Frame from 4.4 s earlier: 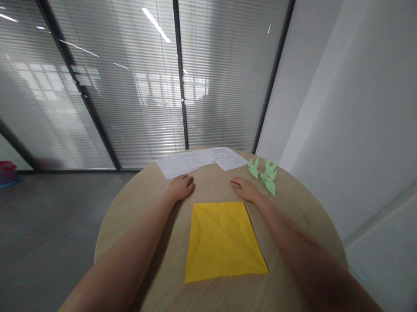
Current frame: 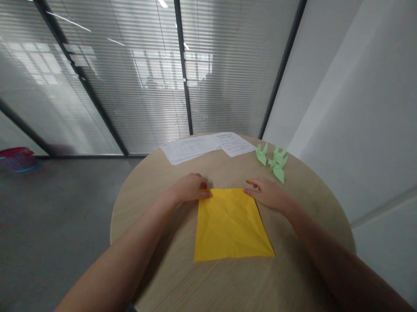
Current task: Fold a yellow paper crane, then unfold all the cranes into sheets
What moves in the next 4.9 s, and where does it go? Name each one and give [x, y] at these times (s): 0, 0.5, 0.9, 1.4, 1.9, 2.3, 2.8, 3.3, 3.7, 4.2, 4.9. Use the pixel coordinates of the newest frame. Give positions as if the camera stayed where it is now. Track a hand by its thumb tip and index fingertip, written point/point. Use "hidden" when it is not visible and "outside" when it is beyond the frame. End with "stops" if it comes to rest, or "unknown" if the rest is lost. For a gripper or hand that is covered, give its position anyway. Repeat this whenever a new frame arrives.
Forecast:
yellow paper sheet: [230, 222] [223, 204] [223, 196] [229, 176] [228, 187] [229, 185] [230, 185] [228, 178] [232, 185] [239, 190] [232, 174]
left hand: [208, 194]/[206, 193] [205, 171]/[202, 172] [202, 162]/[199, 158] [208, 172]/[212, 171] [207, 173]/[211, 169] [210, 175]/[212, 171] [209, 174]/[211, 171] [205, 169]/[208, 167] [211, 170]/[211, 166] [229, 193]/[234, 174] [212, 167]/[215, 172]
right hand: [244, 190]/[244, 184] [244, 183]/[243, 173] [240, 191]/[237, 188] [248, 179]/[244, 175] [250, 181]/[245, 180] [249, 176]/[248, 166] [247, 181]/[248, 165] [252, 177]/[249, 162] [246, 183]/[244, 170] [245, 184]/[245, 170] [248, 178]/[245, 174]

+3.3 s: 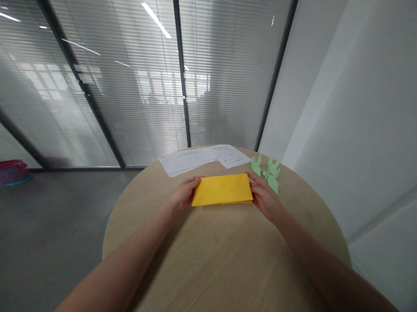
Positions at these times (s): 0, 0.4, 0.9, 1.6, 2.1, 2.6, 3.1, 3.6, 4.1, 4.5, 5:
yellow paper sheet: [223, 189] [227, 196] [234, 200] [227, 185] [226, 199] [229, 207] [226, 208] [225, 204] [224, 201] stops
left hand: [202, 181]/[205, 179] [208, 181]/[208, 177] [226, 205]/[229, 185] [208, 179]/[211, 184] [201, 182]/[205, 181] [217, 209]/[223, 201] [222, 209]/[223, 197] [217, 202]/[215, 189] [206, 192]/[200, 184] [202, 188]/[194, 188] [201, 190]/[197, 192]
right hand: [247, 188]/[245, 173] [242, 194]/[240, 181] [241, 194]/[240, 181] [243, 189]/[240, 185] [250, 198]/[245, 195] [249, 196]/[241, 194] [231, 209]/[225, 197] [234, 204]/[232, 193] [245, 195]/[248, 189] [246, 194]/[248, 195] [244, 198]/[246, 194]

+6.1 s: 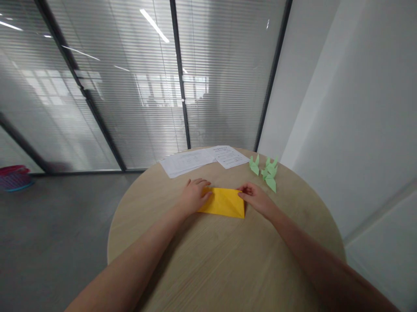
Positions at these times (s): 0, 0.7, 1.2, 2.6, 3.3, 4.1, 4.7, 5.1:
yellow paper sheet: [222, 202] [213, 210] [215, 216] [204, 230] [225, 184] [227, 188] [226, 194] [224, 197]
left hand: [210, 192]/[211, 186] [211, 190]/[212, 196] [216, 195]/[215, 203] [220, 206]/[219, 213] [198, 177]/[199, 179] [220, 193]/[222, 194] [222, 194]/[223, 198] [221, 193]/[222, 199]
right hand: [238, 194]/[238, 193] [236, 196]/[231, 200] [226, 212]/[224, 200] [228, 209]/[232, 214] [247, 184]/[249, 189] [216, 224]/[217, 225] [237, 188]/[240, 172] [234, 196]/[231, 184]

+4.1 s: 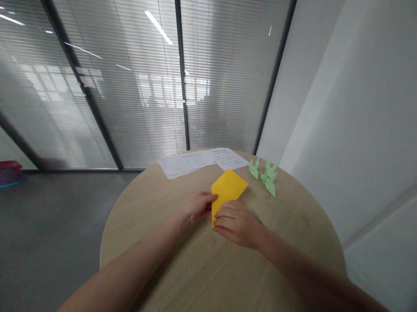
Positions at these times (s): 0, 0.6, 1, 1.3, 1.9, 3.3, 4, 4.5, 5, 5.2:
yellow paper sheet: [227, 191] [226, 197] [224, 200] [225, 200] [214, 205] stops
left hand: [220, 196]/[221, 198] [222, 197]/[222, 202] [221, 196]/[221, 202] [222, 202]/[224, 203] [214, 188]/[219, 193] [212, 195]/[212, 193] stops
right hand: [215, 228]/[215, 229] [237, 192]/[240, 175] [234, 199]/[231, 187] [234, 198]/[234, 185] [234, 208]/[222, 200] [231, 202]/[238, 213] [235, 201]/[230, 197] [243, 200]/[236, 185] [241, 193]/[242, 180] [239, 195]/[239, 181]

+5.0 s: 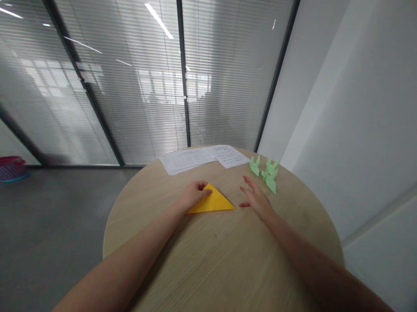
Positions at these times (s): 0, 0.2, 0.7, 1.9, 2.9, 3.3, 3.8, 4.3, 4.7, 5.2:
yellow paper sheet: [212, 200] [213, 200] [213, 199] [216, 203] [215, 193] [220, 196] [228, 198] stops
left hand: [213, 192]/[213, 190] [213, 192]/[213, 190] [213, 192]/[213, 190] [217, 189]/[217, 192] [213, 185]/[208, 184] [214, 181]/[212, 187] [218, 188]/[216, 189] [217, 192]/[217, 191] [213, 189]/[215, 189] [218, 191]/[215, 199]
right hand: [241, 189]/[242, 177] [239, 192]/[239, 178] [242, 194]/[237, 186] [231, 198]/[229, 200] [238, 192]/[235, 194] [230, 194]/[228, 197] [234, 189]/[231, 189] [229, 199]/[226, 194] stops

